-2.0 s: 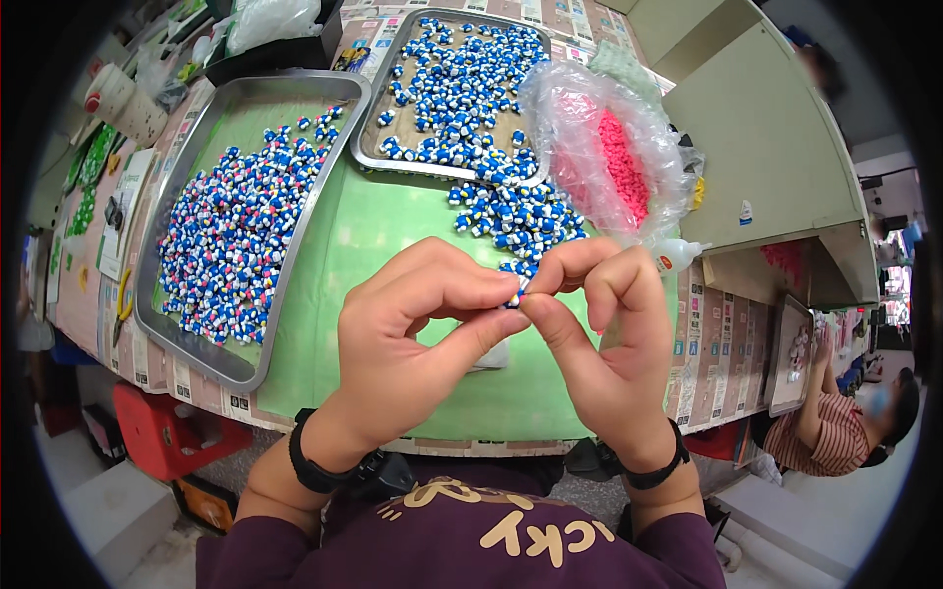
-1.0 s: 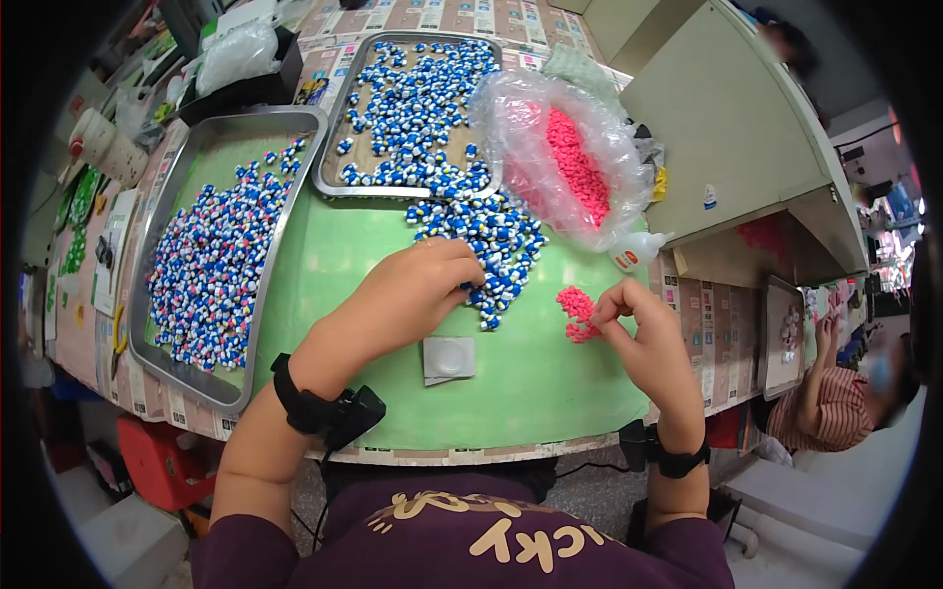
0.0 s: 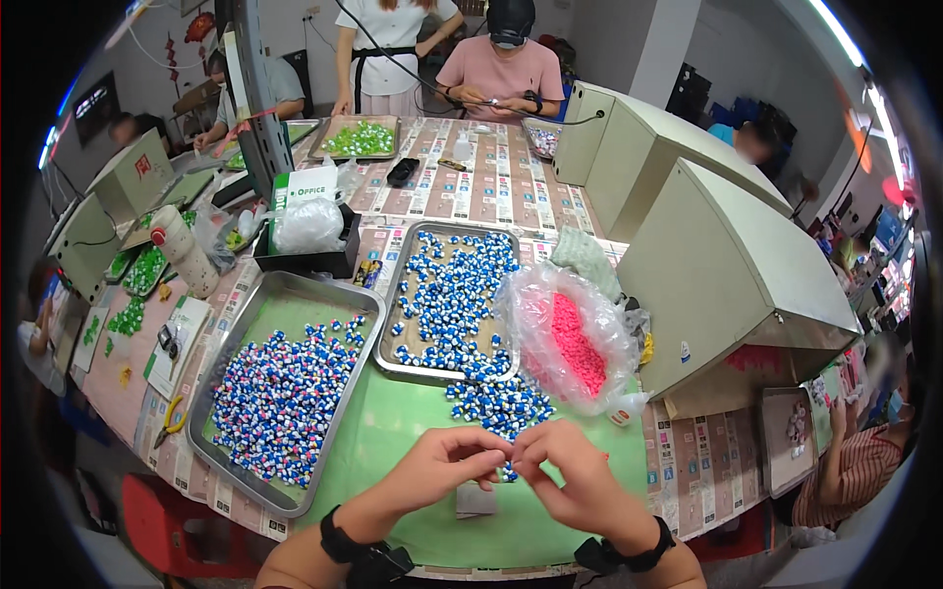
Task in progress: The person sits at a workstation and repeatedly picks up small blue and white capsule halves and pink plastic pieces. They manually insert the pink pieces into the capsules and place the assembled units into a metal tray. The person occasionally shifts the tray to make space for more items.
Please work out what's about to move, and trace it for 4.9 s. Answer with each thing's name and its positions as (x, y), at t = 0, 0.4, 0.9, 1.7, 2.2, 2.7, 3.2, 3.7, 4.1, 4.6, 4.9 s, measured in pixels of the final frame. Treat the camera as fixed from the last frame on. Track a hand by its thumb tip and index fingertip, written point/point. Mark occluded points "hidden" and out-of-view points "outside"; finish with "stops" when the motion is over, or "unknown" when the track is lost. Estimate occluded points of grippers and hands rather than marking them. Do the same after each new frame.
blue and white capsule figure: hidden hidden hidden (438, 440) (451, 448) (481, 456) (437, 448) hidden hidden hidden hidden
small pink plastic piece: hidden hidden hidden hidden (490, 487) (486, 462) hidden hidden hidden hidden hidden
left hand: (497, 456)/(505, 459) (496, 464)/(513, 467) (509, 468)/(512, 461) (437, 448)/(446, 427) (446, 461)/(449, 437) (479, 473)/(472, 447) (427, 461)/(426, 453) (380, 407)/(366, 383) (464, 415)/(461, 398) (457, 445)/(466, 440) (501, 475)/(515, 471)
right hand: (529, 470)/(527, 464) (513, 479)/(523, 478) (521, 469)/(549, 467) (522, 487)/(516, 485) (508, 485)/(515, 481) (496, 460)/(521, 467) (531, 458)/(569, 449) (593, 440)/(610, 440) (593, 441)/(592, 439) (573, 452)/(572, 449) (530, 484)/(538, 481)

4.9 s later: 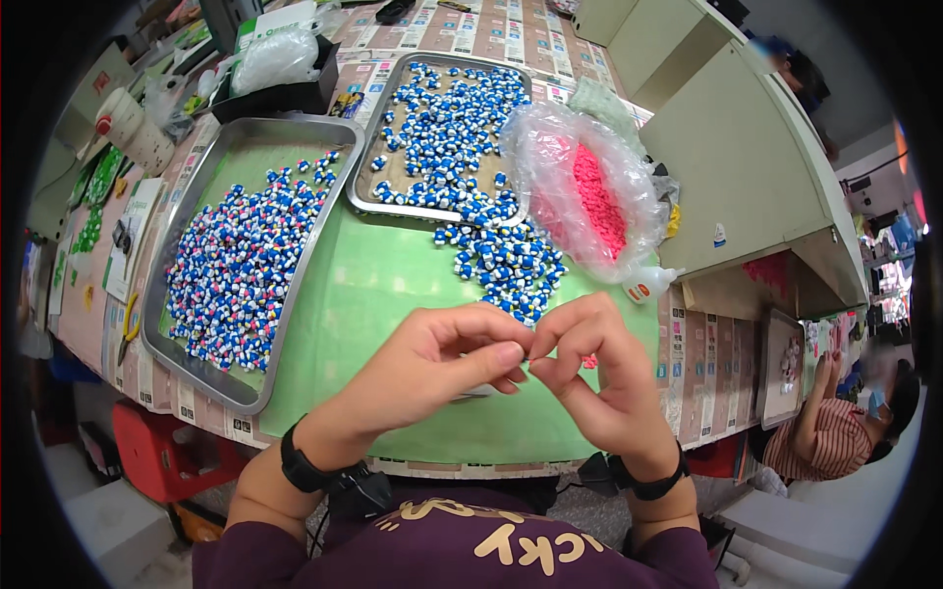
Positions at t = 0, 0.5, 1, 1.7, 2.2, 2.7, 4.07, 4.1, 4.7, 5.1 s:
blue and white capsule figure: hidden hidden hidden (452, 309) (497, 323) (396, 302) hidden hidden hidden hidden
small pink plastic piece: hidden hidden (507, 344) (499, 363) (506, 330) hidden hidden hidden hidden hidden
left hand: (509, 350)/(526, 346) (502, 347)/(509, 350) (481, 334)/(492, 325) (445, 326)/(449, 290) (490, 348)/(487, 312) (387, 318)/(385, 305) (488, 319)/(493, 302) (493, 324)/(501, 310) (501, 356)/(510, 355) (457, 330)/(464, 295)
right hand: (545, 366)/(559, 363) (521, 369)/(541, 374) (527, 360)/(535, 359) (514, 364)/(540, 371) (515, 336)/(553, 352) (566, 327)/(611, 317) (583, 327)/(592, 323) (575, 333)/(586, 330) (531, 362)/(544, 362) (547, 367)/(546, 366)

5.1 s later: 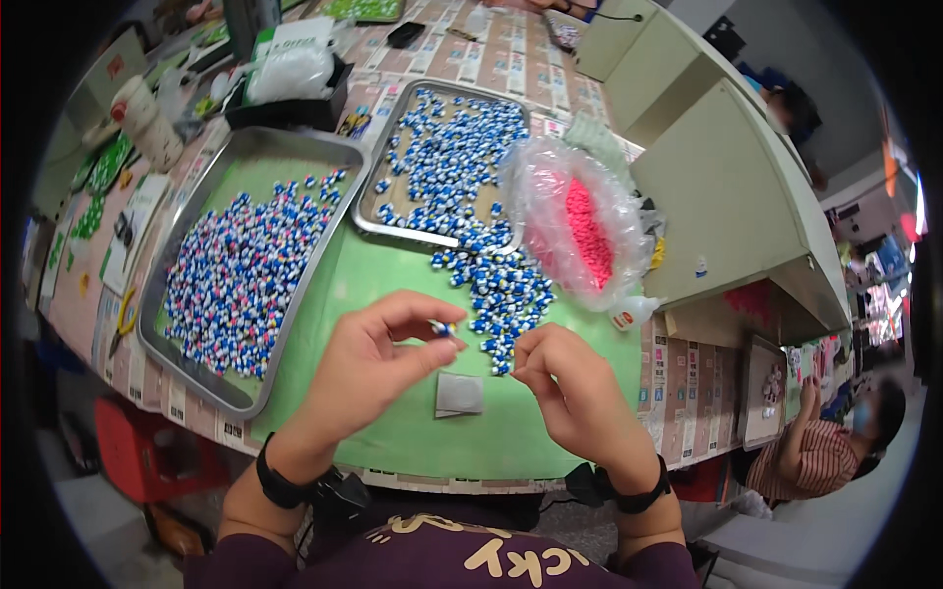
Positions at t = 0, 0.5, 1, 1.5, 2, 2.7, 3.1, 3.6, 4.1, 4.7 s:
blue and white capsule figure: (443, 330) (402, 322) (486, 334) (491, 346) (258, 290) hidden hidden hidden hidden hidden
blue and white capsule figure: hidden hidden hidden hidden hidden hidden (418, 318) hidden hidden (452, 343)
small pink plastic piece: hidden hidden hidden hidden hidden hidden hidden hidden (525, 378) (490, 370)
left hand: (453, 349)/(460, 317) (405, 337)/(407, 308) (479, 357)/(474, 323) (484, 371)/(478, 350) (264, 301)/(259, 291) (468, 341)/(480, 334) (421, 324)/(436, 309) (508, 370)/(519, 367) (512, 378)/(524, 375) (448, 347)/(461, 332)
right hand: (534, 388)/(534, 386) (502, 397)/(492, 395) (517, 354)/(553, 370) (499, 357)/(534, 367) (604, 329)/(633, 335) (592, 347)/(593, 341) (574, 343)/(574, 338) (531, 373)/(551, 382) (534, 384)/(556, 385) (510, 388)/(510, 379)

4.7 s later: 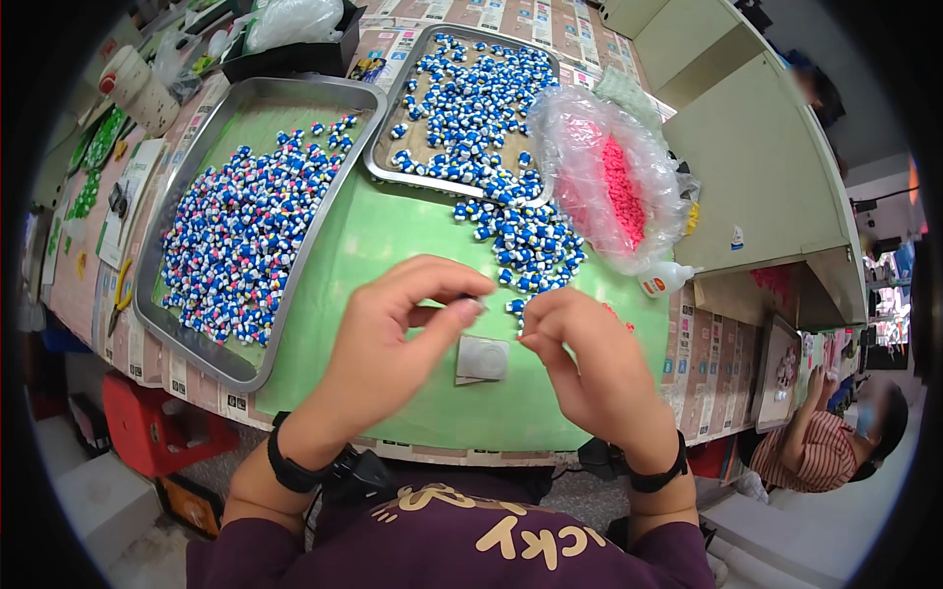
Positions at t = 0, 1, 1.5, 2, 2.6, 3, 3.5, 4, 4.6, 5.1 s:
blue and white capsule figure: (477, 303) (513, 302) (502, 345) hidden hidden hidden hidden hidden hidden hidden
blue and white capsule figure: hidden hidden hidden hidden hidden hidden hidden (419, 294) (516, 301) (516, 302)
small pink plastic piece: (519, 334) (524, 313) hidden hidden hidden hidden hidden hidden hidden hidden
left hand: (473, 308)/(488, 291) (507, 327)/(507, 285) (473, 334)/(479, 322) (264, 218)/(258, 201) (498, 280)/(504, 270) (539, 331)/(551, 329) (531, 333)/(539, 336) (425, 310)/(429, 272) (513, 323)/(520, 278) (514, 329)/(510, 289)
right hand: (539, 354)/(542, 345) (536, 318)/(574, 318) (559, 325)/(618, 304) (614, 306)/(617, 305) (605, 304)/(607, 303) (561, 347)/(581, 347) (549, 358)/(566, 357) (522, 355)/(518, 357) (546, 320)/(594, 334) (533, 314)/(574, 334)

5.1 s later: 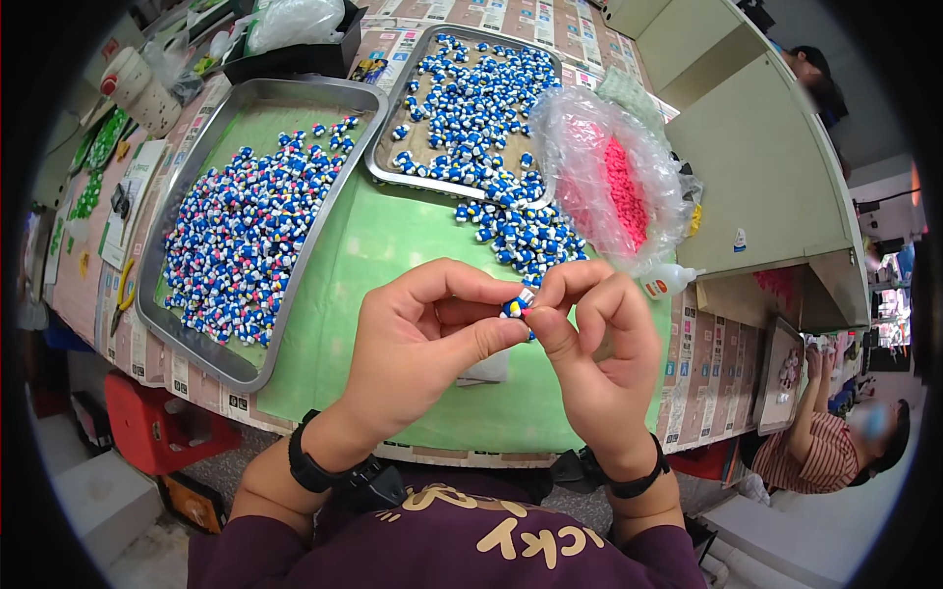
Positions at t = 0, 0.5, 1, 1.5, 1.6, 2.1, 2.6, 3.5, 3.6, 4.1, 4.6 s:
blue and white capsule figure: (517, 305) (471, 321) hidden hidden hidden hidden hidden hidden hidden hidden hidden
blue and white capsule figure: hidden hidden hidden hidden hidden hidden (499, 377) (506, 287) (523, 288) (529, 301) (243, 238)
small pink plastic piece: hidden hidden hidden hidden hidden hidden hidden (541, 330) (548, 312) hidden hidden
left hand: (515, 331)/(512, 291) (451, 330)/(455, 313) (278, 219)/(260, 184) (482, 246)/(480, 232) (476, 244)/(475, 232) (535, 331)/(551, 332) (531, 345)/(535, 351) (490, 308)/(490, 275) (508, 313)/(505, 279) (516, 329)/(521, 299) (245, 250)/(235, 234)
right hand: (534, 316)/(575, 337) (561, 333)/(615, 305) (619, 300)/(623, 298) (604, 312)/(603, 309) (587, 332)/(585, 328) (554, 344)/(573, 346) (555, 352)/(572, 356) (549, 329)/(585, 344) (557, 315)/(593, 335) (531, 316)/(573, 323) (628, 311)/(643, 309)

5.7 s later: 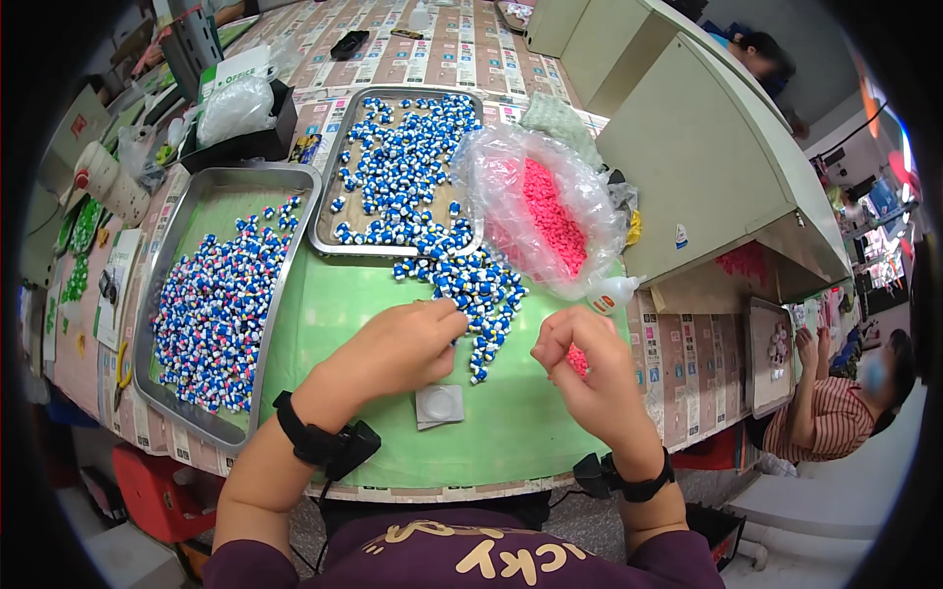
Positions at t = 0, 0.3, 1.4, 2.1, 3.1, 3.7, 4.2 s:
blue and white capsule figure: hidden hidden (464, 375) (386, 346) (452, 348) (333, 342) hidden
left hand: (446, 347)/(456, 334) (441, 374)/(464, 366) (440, 382)/(454, 359) (386, 364)/(389, 331) (445, 371)/(436, 340) (335, 358)/(323, 349) (365, 305)/(354, 275)
right hand: (553, 360)/(551, 355) (503, 394)/(508, 389) (488, 381)/(508, 378) (475, 398)/(468, 394) (467, 362)/(509, 371) (530, 348)/(575, 331) (580, 318)/(597, 320)

